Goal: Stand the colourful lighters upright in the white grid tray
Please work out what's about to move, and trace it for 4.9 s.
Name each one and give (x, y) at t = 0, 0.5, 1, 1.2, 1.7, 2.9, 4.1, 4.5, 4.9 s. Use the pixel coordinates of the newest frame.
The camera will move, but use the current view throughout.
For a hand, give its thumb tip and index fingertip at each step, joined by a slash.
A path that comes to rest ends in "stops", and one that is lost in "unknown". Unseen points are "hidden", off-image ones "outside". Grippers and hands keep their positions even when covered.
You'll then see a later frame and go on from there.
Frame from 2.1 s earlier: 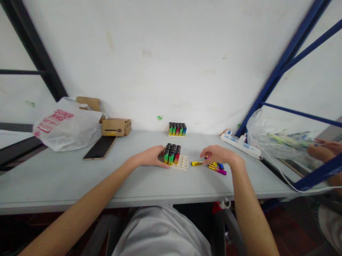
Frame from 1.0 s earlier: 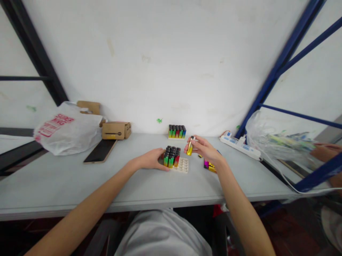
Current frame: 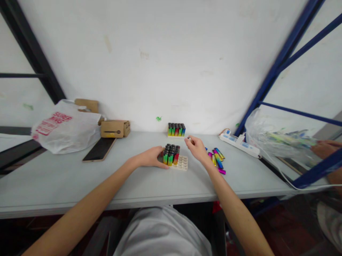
white and gold lighter: (191, 142) (186, 153) (175, 161) stops
blue and gold lighter: (220, 154) (220, 154) (220, 154) (220, 154) (220, 154) (200, 140) (193, 143) (194, 142) (187, 150)
right hand: (184, 139)/(189, 146) (182, 145)/(189, 153) (174, 161)/(181, 166) (172, 161)/(184, 164) (213, 149)/(215, 147) (196, 138)/(195, 141) (188, 143)/(188, 145) (188, 141)/(187, 144) (183, 144)/(187, 150)

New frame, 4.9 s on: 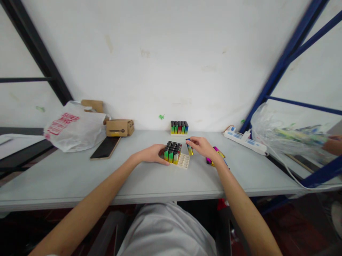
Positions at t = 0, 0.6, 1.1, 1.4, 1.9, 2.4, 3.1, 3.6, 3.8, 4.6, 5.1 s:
blue and gold lighter: (205, 148) (205, 148) (205, 148) (206, 148) (205, 138) (202, 138) (204, 137) (202, 137) (195, 141) (184, 151) (184, 151)
right hand: (186, 142)/(190, 148) (182, 149)/(187, 151) (200, 144)/(199, 144) (201, 147)/(206, 142) (198, 141)/(199, 136) (197, 138)/(197, 133) (197, 136)/(204, 143) (197, 134)/(196, 141) (191, 136)/(193, 143) (183, 152)/(190, 156) (184, 151)/(190, 156)

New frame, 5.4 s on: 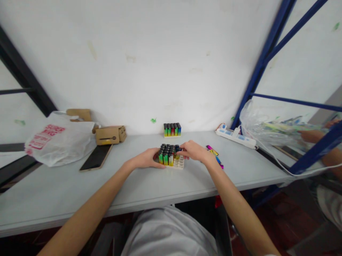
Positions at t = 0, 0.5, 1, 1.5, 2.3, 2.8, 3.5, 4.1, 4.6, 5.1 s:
magenta and gold lighter: (212, 150) (213, 150) (209, 138) (193, 134) (184, 142) (176, 155) stops
blue and gold lighter: (219, 161) (219, 161) (219, 161) (219, 161) (219, 161) (219, 161) (219, 161) (213, 144) (197, 140) (189, 139)
right hand: (177, 154)/(184, 158) (206, 145)/(206, 145) (205, 140)/(206, 143) (186, 133)/(191, 141) (181, 140)/(185, 146) (178, 156)/(182, 160) (210, 149)/(212, 148) (210, 144)/(211, 144) (191, 133)/(194, 142) (182, 136)/(190, 143)

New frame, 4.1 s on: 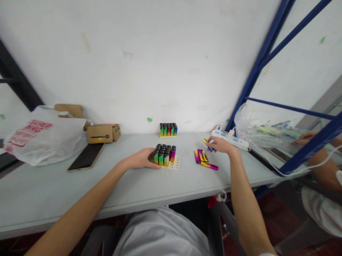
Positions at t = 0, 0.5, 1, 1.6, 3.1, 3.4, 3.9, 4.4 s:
blue and gold lighter: (208, 145) (193, 141) (186, 139) (186, 148) (172, 159) stops
magenta and gold lighter: (201, 155) (201, 155) (201, 155) (201, 155) (201, 155) (200, 155) (192, 144) (192, 139)
right hand: (206, 145)/(206, 145) (188, 134)/(190, 143) (178, 136)/(186, 144) (178, 144)/(184, 149) (195, 151)/(198, 148) (193, 151)/(196, 149) (189, 139)/(189, 143) (187, 137)/(191, 139)

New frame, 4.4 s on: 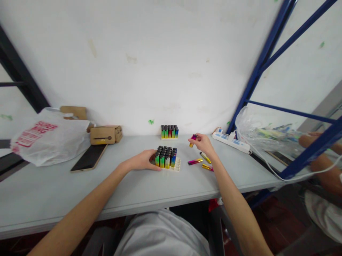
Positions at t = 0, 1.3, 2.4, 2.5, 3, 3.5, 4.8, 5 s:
magenta and gold lighter: (193, 141) (183, 141) (173, 162) stops
white and gold lighter: (206, 157) hidden hidden hidden (207, 157) (194, 139) (179, 154) (178, 155)
right hand: (188, 139)/(192, 141) (181, 134)/(180, 144) (168, 167)/(182, 167) (175, 161)/(185, 163) (203, 156)/(205, 153) (189, 134)/(192, 141) (179, 151)/(180, 154) (179, 154)/(181, 157)

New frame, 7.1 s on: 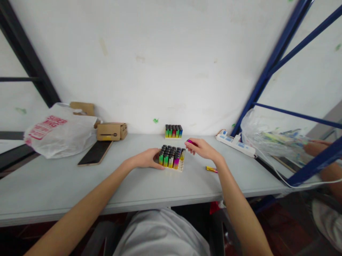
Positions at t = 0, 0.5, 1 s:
magenta and gold lighter: (192, 143) (183, 156) (182, 157)
right hand: (185, 143)/(189, 151) (184, 157)/(187, 161) (185, 163)/(190, 165)

